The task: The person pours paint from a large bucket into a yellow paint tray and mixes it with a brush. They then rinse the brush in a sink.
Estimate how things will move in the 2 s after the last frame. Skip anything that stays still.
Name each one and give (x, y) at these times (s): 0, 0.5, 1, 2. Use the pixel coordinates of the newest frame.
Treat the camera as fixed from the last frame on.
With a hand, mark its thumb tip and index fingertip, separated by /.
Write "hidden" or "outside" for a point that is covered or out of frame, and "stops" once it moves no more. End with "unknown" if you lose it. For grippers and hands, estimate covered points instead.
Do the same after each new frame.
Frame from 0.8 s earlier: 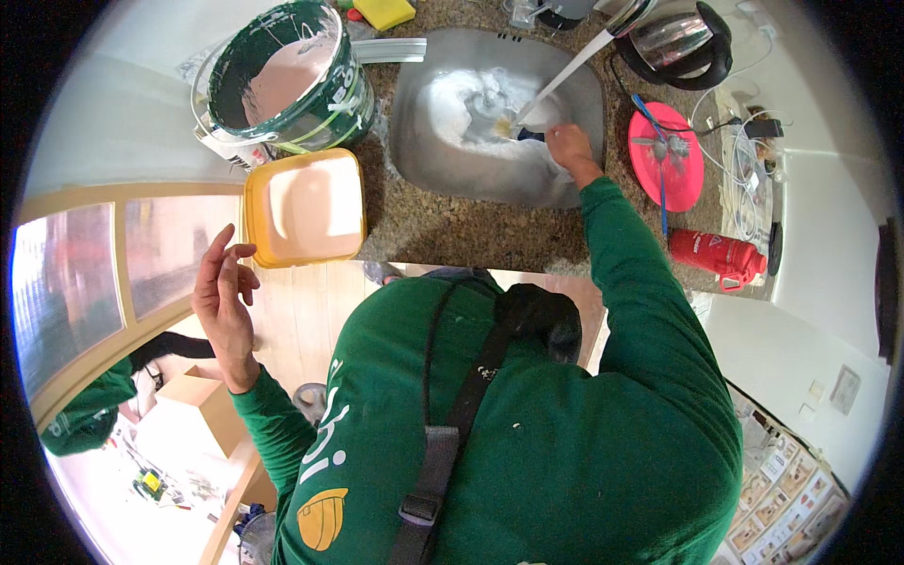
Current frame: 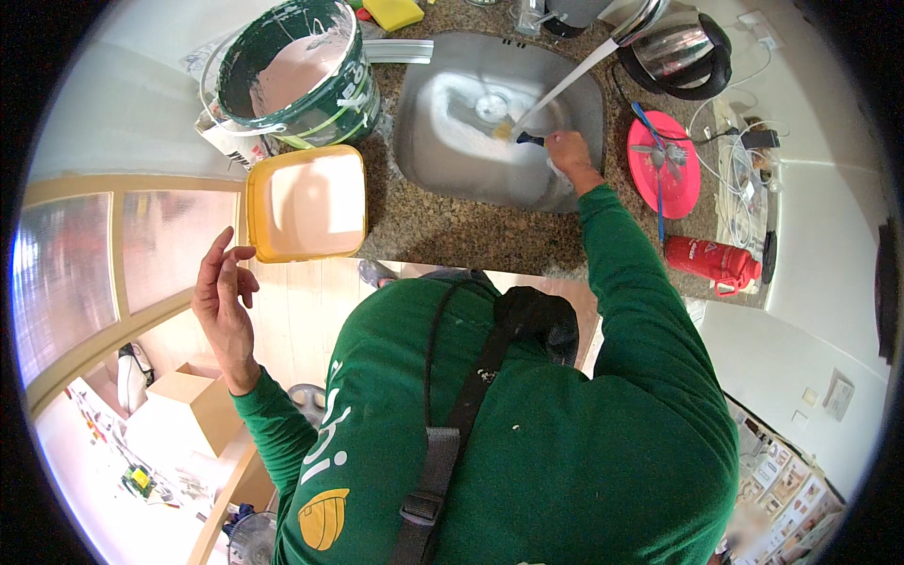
right hand: (545, 136)/(551, 138) (539, 130)/(542, 128) (536, 144)/(539, 134) (531, 156)/(525, 150)

